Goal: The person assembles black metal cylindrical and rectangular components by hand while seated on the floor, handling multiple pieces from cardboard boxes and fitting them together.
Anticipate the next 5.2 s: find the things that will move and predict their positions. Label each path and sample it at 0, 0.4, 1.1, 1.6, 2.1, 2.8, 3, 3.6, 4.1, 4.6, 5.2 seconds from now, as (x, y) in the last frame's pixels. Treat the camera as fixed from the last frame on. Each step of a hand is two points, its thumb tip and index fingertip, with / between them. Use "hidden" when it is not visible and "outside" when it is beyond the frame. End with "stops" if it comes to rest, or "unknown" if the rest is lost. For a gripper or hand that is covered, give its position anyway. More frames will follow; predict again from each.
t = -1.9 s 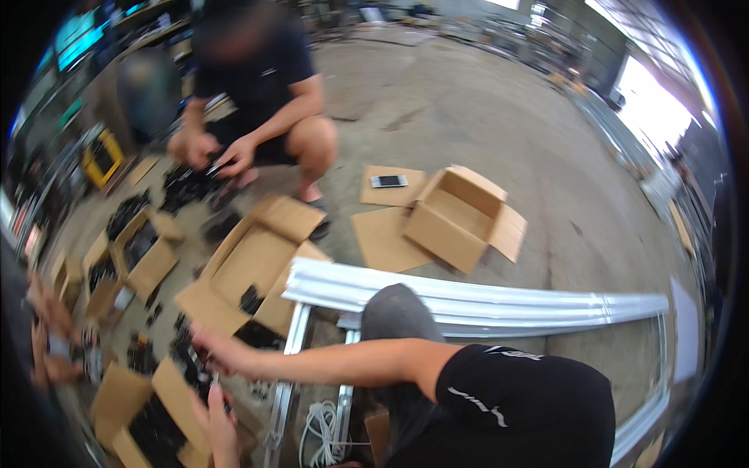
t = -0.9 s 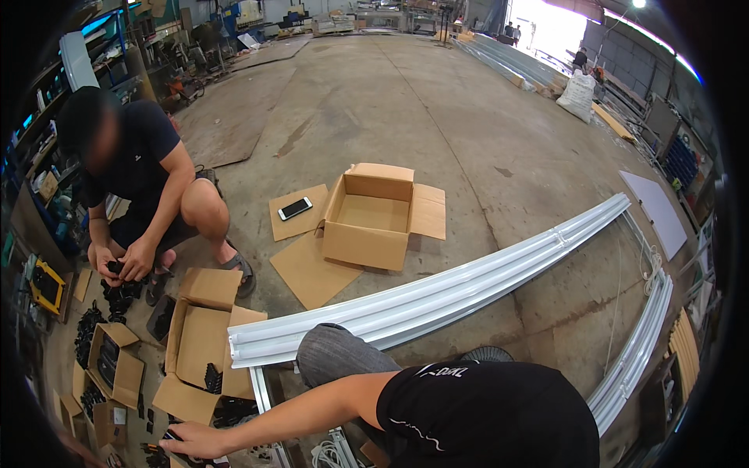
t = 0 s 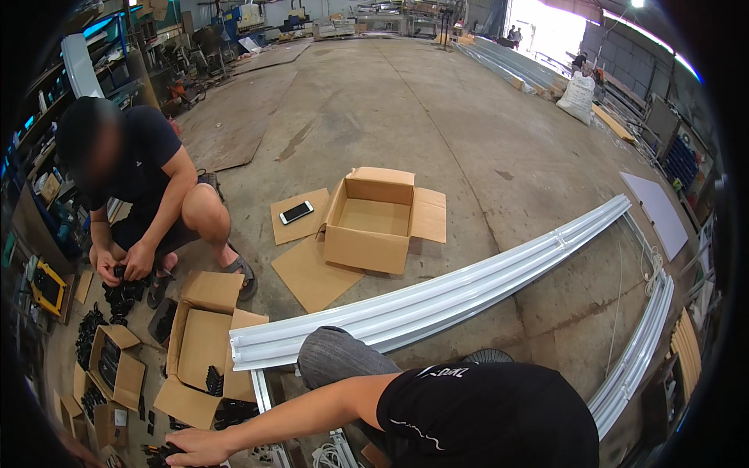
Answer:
left hand: outside/(216, 460) outside/(216, 462) outside/(221, 465) outside/(224, 467) outside/(225, 464) outside/(225, 463) outside/(226, 462) outside/(227, 463) outside/(204, 464) outside/(198, 465) outside/(187, 464)
right hand: (172, 460)/(177, 447) (169, 458)/(176, 447) (169, 459)/(173, 446) (168, 457)/(177, 448) (169, 458)/(180, 448) (170, 458)/(181, 449) (170, 457)/(181, 448) (171, 457)/(181, 446) (177, 433)/(174, 437) (183, 456)/(179, 453) outside/(183, 464)

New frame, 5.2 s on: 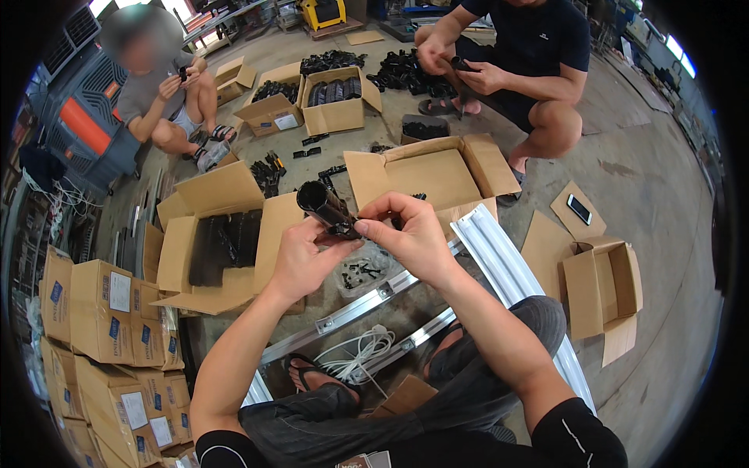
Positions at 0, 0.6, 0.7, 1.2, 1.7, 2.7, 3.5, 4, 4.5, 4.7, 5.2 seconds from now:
black metal pipe joint clamp: (329, 209) (333, 211) (337, 212) (350, 204) (370, 215) (276, 214) (259, 234) (248, 225) (271, 225) (264, 225) (275, 224)
left hand: (356, 244)/(357, 222) (356, 247)/(357, 226) (357, 248)/(357, 228) (356, 246)/(347, 236) (358, 260)/(348, 239) (278, 236)/(288, 233) (260, 250)/(270, 244) (257, 252)/(259, 243) (279, 259)/(270, 243) (276, 260)/(263, 243) (283, 259)/(271, 242)
right hand: (359, 228)/(363, 219) (364, 226)/(363, 217) (364, 226)/(362, 217) (350, 238)/(356, 221) (366, 224)/(364, 230) (368, 266)/(371, 265) (345, 262)/(351, 260) (316, 207)/(314, 202) (283, 252)/(280, 240) (280, 260)/(273, 248) (284, 258)/(280, 246)

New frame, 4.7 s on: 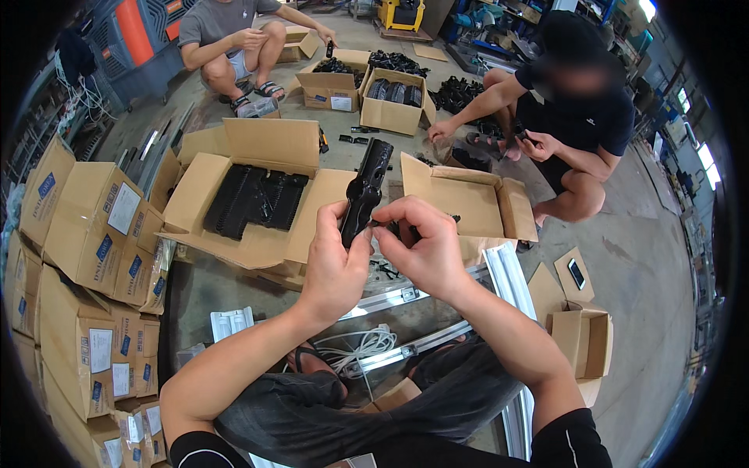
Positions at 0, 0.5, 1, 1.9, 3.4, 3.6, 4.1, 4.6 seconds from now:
black metal pipe joint clamp: (365, 192) (372, 195) (368, 198) (371, 201) (376, 207) (377, 208) (373, 210) (385, 221)
left hand: (368, 231)/(355, 210) (371, 233)/(360, 212) (368, 235)/(357, 214) (370, 237)/(360, 216) (371, 243)/(366, 222) (371, 245)/(365, 223) (369, 239)/(368, 229) (375, 248)/(380, 242)
right hand: (381, 232)/(381, 217) (382, 232)/(384, 218) (376, 233)/(384, 221) (380, 234)/(392, 230) (377, 237)/(394, 236) (376, 238)/(392, 238) (414, 185)/(414, 205) (416, 188)/(407, 186)

